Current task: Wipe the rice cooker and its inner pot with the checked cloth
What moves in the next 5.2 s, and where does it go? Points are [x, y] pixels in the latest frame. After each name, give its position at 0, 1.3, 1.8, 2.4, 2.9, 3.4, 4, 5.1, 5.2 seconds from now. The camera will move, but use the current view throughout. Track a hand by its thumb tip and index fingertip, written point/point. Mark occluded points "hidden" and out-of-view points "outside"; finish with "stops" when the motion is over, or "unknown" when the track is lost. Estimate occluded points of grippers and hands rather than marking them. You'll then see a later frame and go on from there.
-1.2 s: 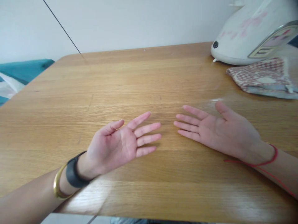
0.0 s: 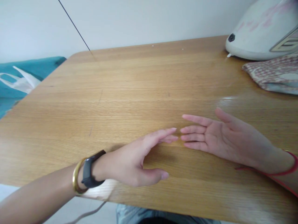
left hand: [166, 177]/[181, 129] [165, 167]/[171, 130] [164, 164]/[175, 133] [167, 167]/[171, 134] stops
right hand: [207, 111]/[180, 119] [212, 110]/[183, 123] [194, 156]/[176, 150] [171, 203]/[154, 171] [173, 194]/[160, 169] [173, 191]/[160, 170] [173, 191]/[161, 170] [173, 191]/[156, 168] [172, 191]/[156, 168]

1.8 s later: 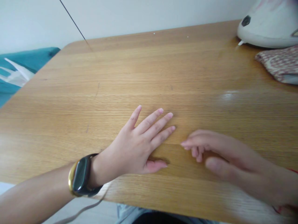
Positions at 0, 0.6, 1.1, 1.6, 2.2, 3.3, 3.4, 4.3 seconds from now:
left hand: [165, 163]/[178, 130] [168, 166]/[173, 130] stops
right hand: [200, 157]/[178, 148] [172, 203]/[155, 170] [175, 195]/[161, 168] [175, 192]/[161, 169] [175, 192]/[162, 169] [174, 191]/[157, 167] [174, 191]/[157, 166] [174, 186]/[157, 167]

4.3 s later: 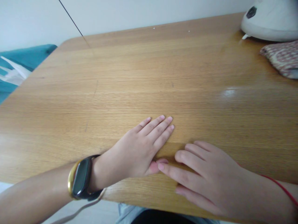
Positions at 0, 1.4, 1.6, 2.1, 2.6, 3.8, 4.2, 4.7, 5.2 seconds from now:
white rice cooker: [272, 20] [272, 20] [272, 20] [272, 20] [272, 20] hidden outside outside outside
left hand: [169, 166]/[174, 129] [168, 161]/[174, 128] [168, 161]/[177, 128] [167, 161]/[178, 130] [166, 161]/[176, 129] [161, 158]/[176, 129] [167, 137]/[175, 87] [171, 14]/outside outside
right hand: [176, 185]/[158, 166] [177, 175]/[163, 157] stops

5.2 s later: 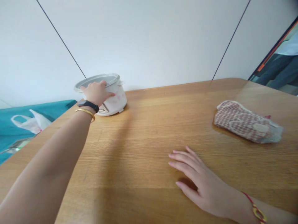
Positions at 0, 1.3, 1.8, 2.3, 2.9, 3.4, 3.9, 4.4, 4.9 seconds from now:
white rice cooker: [104, 95] [93, 99] stops
red and white checked cloth: [246, 123] [240, 121] [154, 188] [122, 156] [128, 155] [132, 154] [136, 152] [134, 149] [133, 170]
left hand: [118, 92]/[107, 89] [120, 172]/[127, 149] [131, 155]/[138, 126] [96, 175]/[101, 168] [117, 157]/[114, 155] [123, 141]/[120, 138] [130, 134]/[129, 132] [118, 141]/[112, 138] [113, 194]/[103, 196]
right hand: [182, 179]/[168, 166] [217, 113]/[215, 116] [154, 130]/[146, 126] [137, 159]/[128, 159] [142, 140]/[141, 134] [144, 138]/[137, 134] [152, 140]/[147, 137] [150, 127]/[144, 123] [147, 154]/[124, 151]

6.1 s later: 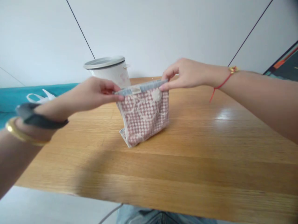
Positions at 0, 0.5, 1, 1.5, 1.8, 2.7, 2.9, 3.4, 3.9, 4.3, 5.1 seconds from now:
red and white checked cloth: [144, 113] [146, 58] [152, 139] [152, 127] [150, 126] [101, 106] stops
left hand: [126, 98]/[121, 98] [126, 54]/[119, 51] [120, 169]/[127, 177] [134, 112]/[135, 107] [152, 141]/[150, 137] unknown
right hand: [159, 89]/[163, 88] [167, 51]/[170, 50] [183, 178]/[181, 184] [166, 107]/[170, 95] [177, 133]/[175, 120] [190, 136]/[189, 122] [191, 130]/[191, 116] [194, 124]/[195, 116] [199, 121]/[198, 117] [199, 122]/[198, 121] [199, 123]/[198, 124]

